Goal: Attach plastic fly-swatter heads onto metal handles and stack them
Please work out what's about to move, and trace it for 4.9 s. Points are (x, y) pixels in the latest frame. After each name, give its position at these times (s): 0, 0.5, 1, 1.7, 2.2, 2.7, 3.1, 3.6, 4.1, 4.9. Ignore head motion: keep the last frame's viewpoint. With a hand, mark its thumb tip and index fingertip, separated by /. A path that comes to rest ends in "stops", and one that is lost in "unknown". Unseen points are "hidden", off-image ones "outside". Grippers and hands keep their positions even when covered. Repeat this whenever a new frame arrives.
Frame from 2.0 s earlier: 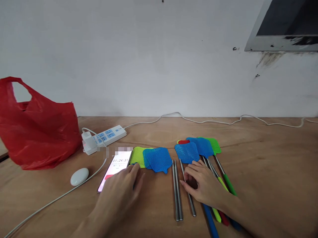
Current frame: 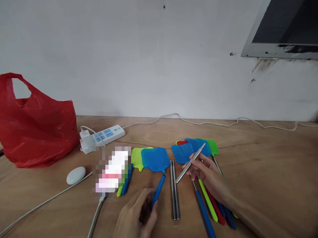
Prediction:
metal rod: (191, 163) (188, 165) (187, 169) (196, 167) (194, 166) (193, 168) (192, 168) (189, 175) (184, 183) (183, 186)
blue handle grip: (158, 192) (160, 194) (162, 193) (199, 200) (212, 203) (212, 204) (212, 204) (216, 209) (226, 214) (228, 214)
blue fly-swatter head: (158, 160) (158, 160) (158, 160) (159, 160) (159, 169) (158, 173) (158, 174) (151, 173) (151, 168) (153, 168)
left hand: (157, 202)/(158, 201) (157, 202)/(158, 200) (156, 201)/(159, 197) (160, 190)/(164, 174) (153, 186)/(160, 172) (152, 190)/(154, 174) (156, 189)/(155, 165) (154, 181)/(144, 165) (155, 178)/(146, 165) (155, 179)/(148, 165)
right hand: (192, 159)/(191, 160) (192, 159)/(187, 163) (187, 165)/(183, 170) (193, 156)/(189, 165) (190, 158)/(187, 170) (188, 161)/(185, 173) (187, 162)/(184, 174) (183, 170)/(174, 173) (180, 183)/(170, 190) (180, 186)/(171, 196)

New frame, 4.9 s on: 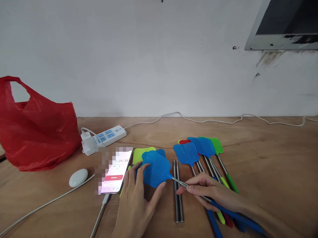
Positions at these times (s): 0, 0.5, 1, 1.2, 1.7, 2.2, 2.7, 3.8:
metal rod: (188, 187) (190, 189) (190, 189) (190, 190) (191, 190) (186, 172) (178, 178) (170, 186)
blue handle grip: (238, 217) (240, 219) (239, 219) (240, 220) (238, 221) (168, 197) (158, 195) (159, 195)
blue fly-swatter head: (156, 169) (155, 171) (152, 171) (152, 173) (156, 171) (206, 150) (208, 156) (196, 158)
left hand: (159, 181)/(151, 166) (144, 174)/(143, 159) (146, 171)/(139, 158) (149, 173)/(141, 162) (155, 174)/(143, 157) (159, 182)/(159, 197) (162, 193)/(164, 196) (159, 194)/(161, 196)
right hand: (185, 187)/(176, 198) (185, 189)/(178, 198) (185, 191)/(180, 202) (185, 192)/(180, 203) (183, 188)/(178, 201) (192, 163)/(187, 167) (186, 170)/(181, 184) (180, 178)/(178, 180)

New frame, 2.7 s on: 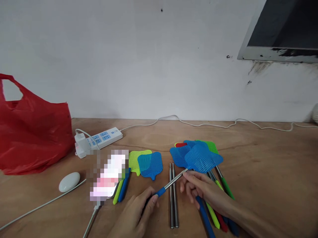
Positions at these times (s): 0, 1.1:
metal rod: (173, 181) (165, 190)
blue fly-swatter head: (203, 159) (192, 161)
right hand: (182, 173)/(176, 187) (175, 182)/(173, 183)

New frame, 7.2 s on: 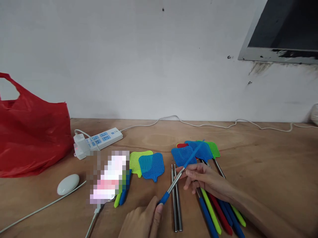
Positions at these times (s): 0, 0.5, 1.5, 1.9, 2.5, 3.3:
metal rod: (174, 182) (205, 171) (208, 172) (208, 168) (208, 168) hidden
blue handle grip: hidden (227, 212) (232, 217) (235, 225) stops
blue fly-swatter head: (195, 153) (190, 139) (193, 154) stops
metal rod: (178, 198) (178, 198) (178, 198) (179, 198) (192, 201) (199, 195)
blue handle grip: (125, 188) (125, 188) (131, 179) (138, 187) (141, 188) (149, 201)
right hand: (184, 174)/(178, 174) (195, 155)/(198, 163) (194, 165)/(197, 171) (187, 188)/(176, 187) (185, 191)/(189, 192) (194, 184)/(196, 178)

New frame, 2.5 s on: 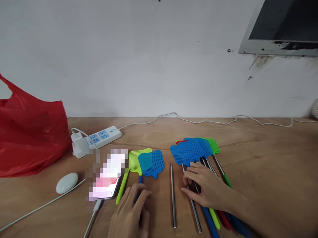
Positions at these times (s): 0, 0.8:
metal rod: (191, 198) (198, 192)
blue handle grip: (140, 186) (148, 199)
left hand: (140, 207)/(151, 201) (147, 203)/(154, 187)
right hand: (184, 187)/(189, 188) (193, 181)/(196, 175)

